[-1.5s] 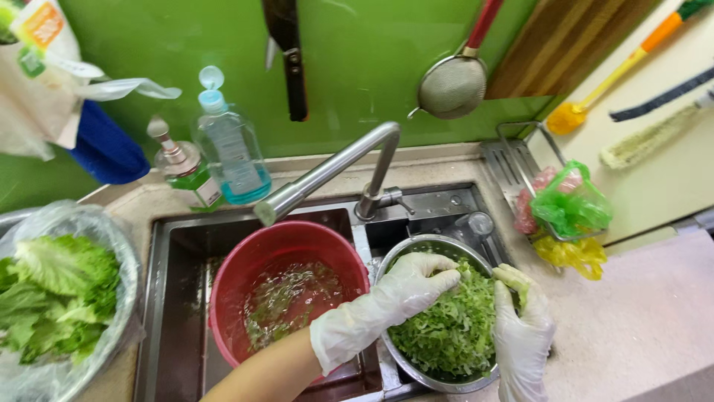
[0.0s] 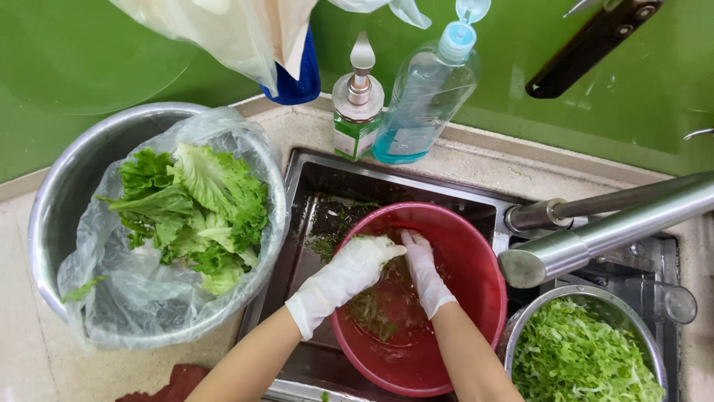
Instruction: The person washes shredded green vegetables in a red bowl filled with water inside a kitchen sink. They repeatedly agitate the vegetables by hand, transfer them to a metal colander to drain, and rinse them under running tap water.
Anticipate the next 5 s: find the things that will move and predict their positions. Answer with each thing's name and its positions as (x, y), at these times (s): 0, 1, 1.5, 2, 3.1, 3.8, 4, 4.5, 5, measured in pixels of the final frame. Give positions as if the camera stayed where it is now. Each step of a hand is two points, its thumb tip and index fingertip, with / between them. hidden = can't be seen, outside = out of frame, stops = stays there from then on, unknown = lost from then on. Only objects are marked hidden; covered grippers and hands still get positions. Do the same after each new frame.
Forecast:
handful of shredded greens: hidden hidden (402, 286) (381, 315) hidden hidden hidden hidden hidden
left hand: (380, 263)/(403, 253) (376, 262)/(396, 246) (375, 260)/(396, 243) (375, 263)/(397, 247) (405, 303)/(405, 301) (376, 251)/(396, 239) (377, 245)/(391, 234) stops
right hand: (403, 229)/(402, 228) (363, 292)/(357, 281) (398, 277)/(398, 269) (366, 314)/(363, 314) outside (408, 236)/(406, 236) (384, 236)/(378, 237) (366, 318)/(364, 313) (393, 274)/(391, 269)

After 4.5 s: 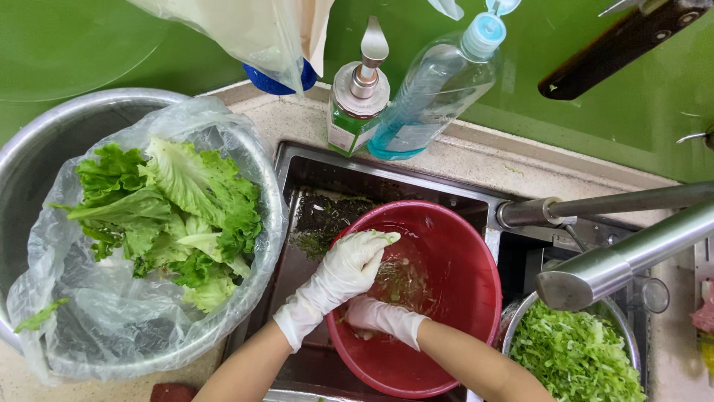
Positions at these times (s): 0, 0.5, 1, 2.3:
handful of shredded greens: hidden (395, 306) (358, 315) (434, 345)
right hand: (356, 315)/(353, 310) (382, 270)/(380, 264) (355, 325)/(356, 317) (422, 350)/(422, 356)

